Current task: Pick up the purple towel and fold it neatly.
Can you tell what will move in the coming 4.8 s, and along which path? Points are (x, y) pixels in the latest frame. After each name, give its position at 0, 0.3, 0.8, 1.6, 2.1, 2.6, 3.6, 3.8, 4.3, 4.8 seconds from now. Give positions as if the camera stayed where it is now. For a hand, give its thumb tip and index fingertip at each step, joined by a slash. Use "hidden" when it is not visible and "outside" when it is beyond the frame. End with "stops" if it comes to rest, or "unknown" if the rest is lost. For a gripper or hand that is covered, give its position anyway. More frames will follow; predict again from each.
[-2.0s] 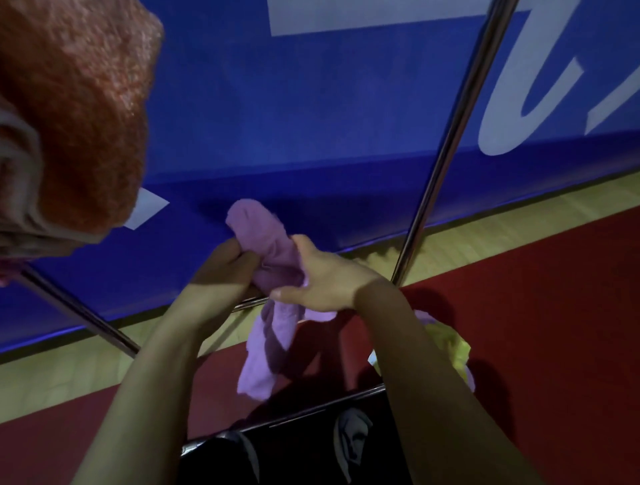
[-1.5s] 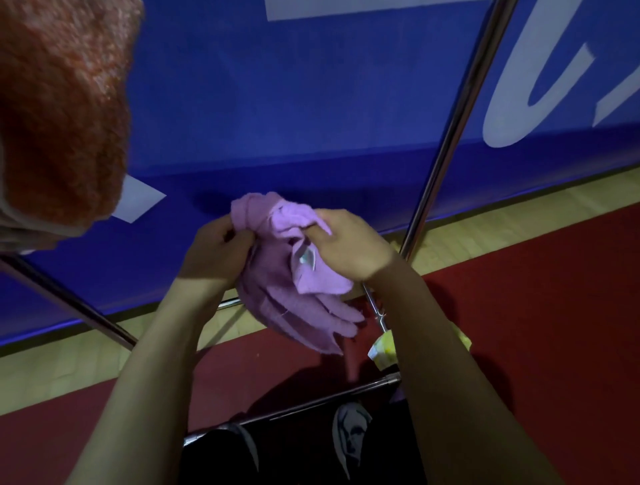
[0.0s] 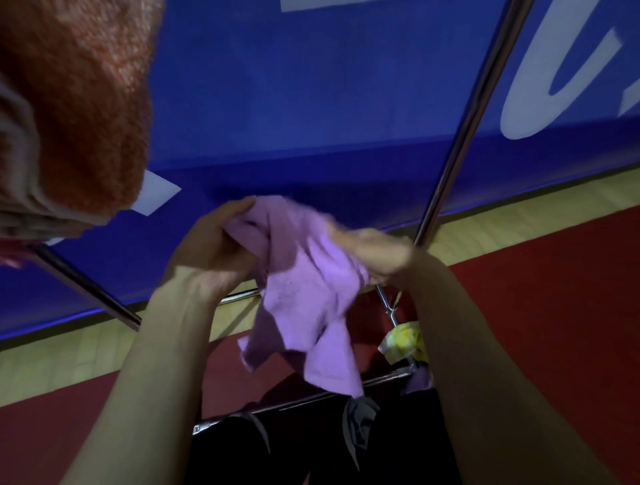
purple towel: (304, 285) (323, 264) (315, 267) (309, 269) (302, 262) (300, 306) (308, 261) (306, 265) (327, 273) (320, 285)
left hand: (251, 204)/(277, 206) (291, 234)/(292, 246) (243, 243)/(244, 222) (202, 214)/(197, 194) (181, 204)/(186, 185) (169, 203)/(176, 185) (171, 213)/(183, 203) (173, 220)/(185, 211) (221, 269)/(211, 285) (317, 233)/(289, 259)
right hand: (323, 220)/(314, 241) (337, 203)/(327, 213) (378, 189)/(365, 176) (381, 189)/(378, 187) (380, 186)/(364, 215) (350, 273)/(338, 268) (407, 175)/(395, 169) (405, 175)/(396, 168) (386, 173)/(376, 164) (309, 206)/(300, 190)

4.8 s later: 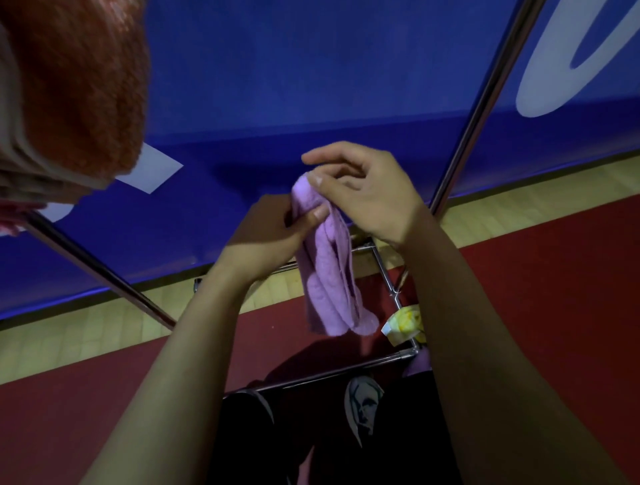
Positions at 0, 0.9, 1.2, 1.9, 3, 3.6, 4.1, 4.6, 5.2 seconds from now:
purple towel: (328, 262) (301, 227) (297, 260) (295, 294) (294, 254) (320, 267) (313, 254) (341, 248) (365, 244)
left hand: (325, 209)/(296, 236) (270, 165)/(263, 197) (235, 160)/(254, 179) (322, 215)/(303, 243) (288, 180)/(296, 194) (313, 183)/(327, 188) (327, 198)/(329, 197) (317, 254)/(298, 265) (238, 297)/(250, 289)
right hand: (317, 180)/(309, 163) (336, 222)/(341, 232) (355, 240)/(358, 251) (308, 190)/(306, 185) (315, 147)/(311, 171) (326, 176)/(330, 180) (329, 186)/(326, 194) (384, 140)/(375, 148) (442, 125)/(429, 141)

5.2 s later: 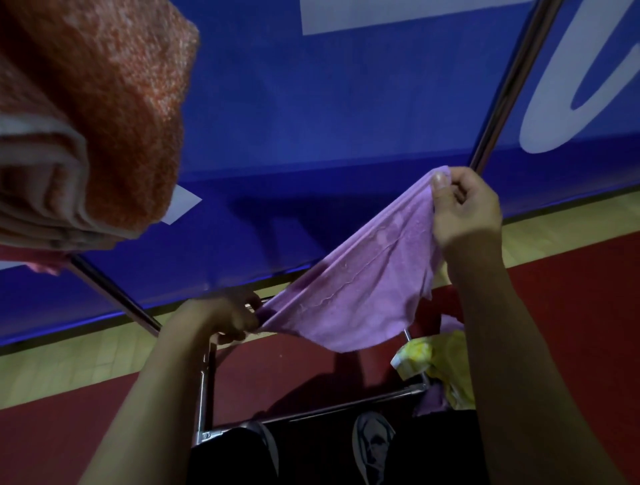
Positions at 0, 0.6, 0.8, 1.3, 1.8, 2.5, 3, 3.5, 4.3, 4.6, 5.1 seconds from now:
purple towel: (370, 280) (372, 278) (374, 275) (379, 261) (377, 263) (374, 268) (364, 255) (335, 278) (346, 296) (353, 308) (318, 308)
left hand: (247, 328)/(259, 320) (263, 307)/(280, 298) (259, 287)/(277, 279) (255, 270)/(280, 266) (247, 263)/(268, 264) (261, 259)/(264, 262) (232, 227)/(245, 233) (222, 223)/(225, 239) (225, 254)/(225, 258) (327, 239)/(334, 227) (307, 216)/(304, 242)
right hand: (441, 172)/(429, 185) (467, 170)/(456, 182) (480, 169)/(466, 180) (482, 170)/(469, 182) (468, 161)/(454, 177) (474, 164)/(461, 186) (470, 163)/(455, 182) (455, 187)/(450, 199) (381, 192)/(384, 216) (330, 225)/(334, 241) (312, 256)/(318, 280)

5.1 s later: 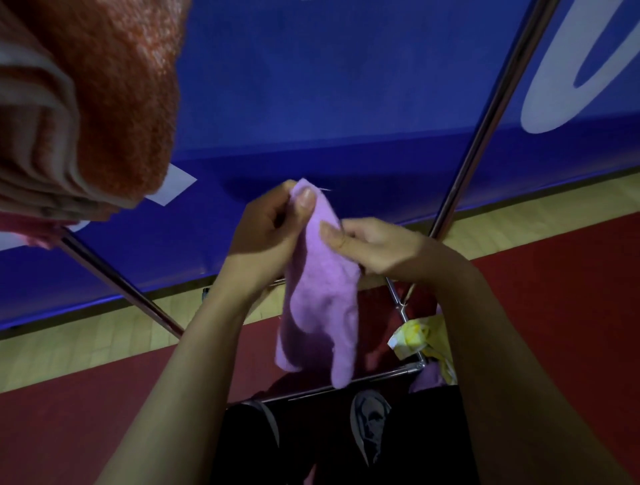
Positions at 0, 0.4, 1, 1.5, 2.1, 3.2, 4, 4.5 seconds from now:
purple towel: (320, 285) (305, 276) (296, 284) (341, 304) (317, 277) (322, 283) (335, 282) (334, 273)
left hand: (309, 190)/(305, 219) (259, 170)/(260, 201) (193, 170)/(220, 186) (344, 242)/(309, 271) (317, 191)/(316, 229) (325, 231)/(302, 251) (337, 229)/(312, 259) (335, 214)/(318, 244)
right hand: (315, 230)/(319, 257) (332, 313)/(341, 305) (361, 275)/(367, 274) (328, 262)/(336, 256) (334, 238)/(343, 225) (334, 216)/(344, 215) (344, 201)/(344, 195) (360, 184)/(359, 188)

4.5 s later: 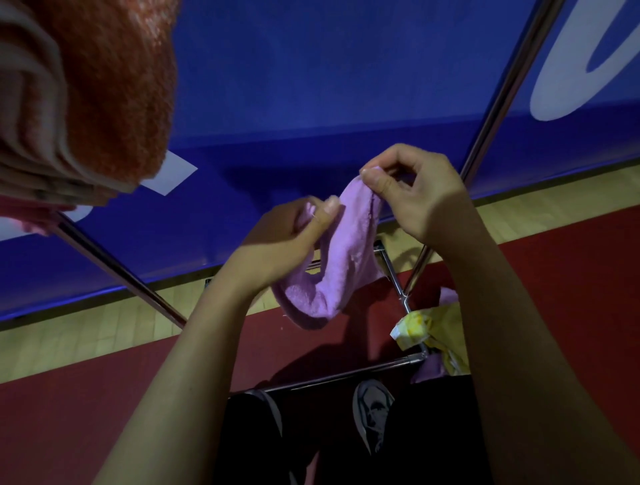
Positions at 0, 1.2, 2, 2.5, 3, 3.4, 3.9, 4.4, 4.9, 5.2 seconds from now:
purple towel: (338, 262) (398, 238) (335, 273) (351, 268) (346, 262) (356, 268) (350, 267) (348, 274) (344, 270) (340, 271)
left hand: (340, 201)/(322, 233) (257, 225)/(262, 222) (332, 210)/(330, 214) (338, 199)/(342, 199) (344, 197)/(342, 182) (347, 203)/(350, 189) (343, 208)/(347, 191) (342, 208)/(341, 193) (343, 207)/(337, 204) (340, 209)/(330, 206)
right hand: (366, 171)/(364, 175) (517, 132)/(495, 145) (350, 214)/(349, 208) (342, 202)/(354, 192) (339, 203)/(344, 189) (344, 206)/(347, 197) (341, 217)/(345, 197) (337, 219)/(344, 200) (335, 220)/(350, 211) (332, 219)/(348, 211)

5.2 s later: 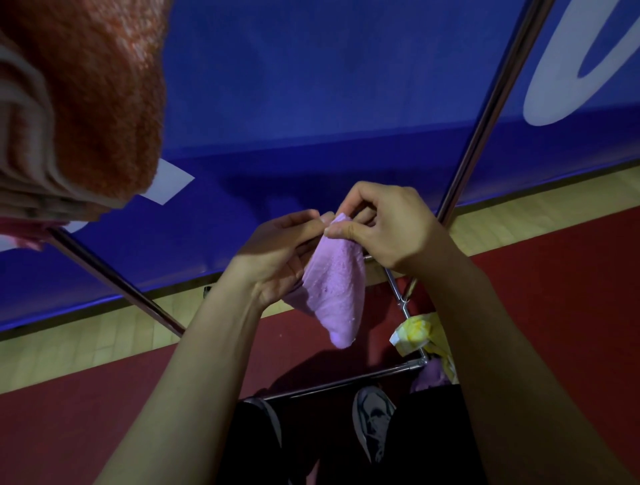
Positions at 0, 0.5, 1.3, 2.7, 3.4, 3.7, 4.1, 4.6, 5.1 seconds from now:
purple towel: (334, 280) (334, 274) (325, 285) (324, 280) (330, 300) (332, 295) (350, 275) (371, 266) (409, 251)
left hand: (333, 218)/(324, 215) (317, 219)/(315, 203) (319, 226)/(318, 214) (311, 219)/(317, 198) (329, 230)/(317, 182) (337, 230)/(334, 210) (327, 285)/(317, 281) (337, 233)/(336, 250) (361, 259)/(358, 245)
right hand: (325, 228)/(341, 220) (320, 230)/(337, 222) (314, 231)/(329, 220) (313, 234)/(330, 227) (311, 252)/(309, 236) (315, 255)/(341, 252) (343, 214)/(369, 218) (379, 198)/(389, 200) (409, 182)/(417, 187)

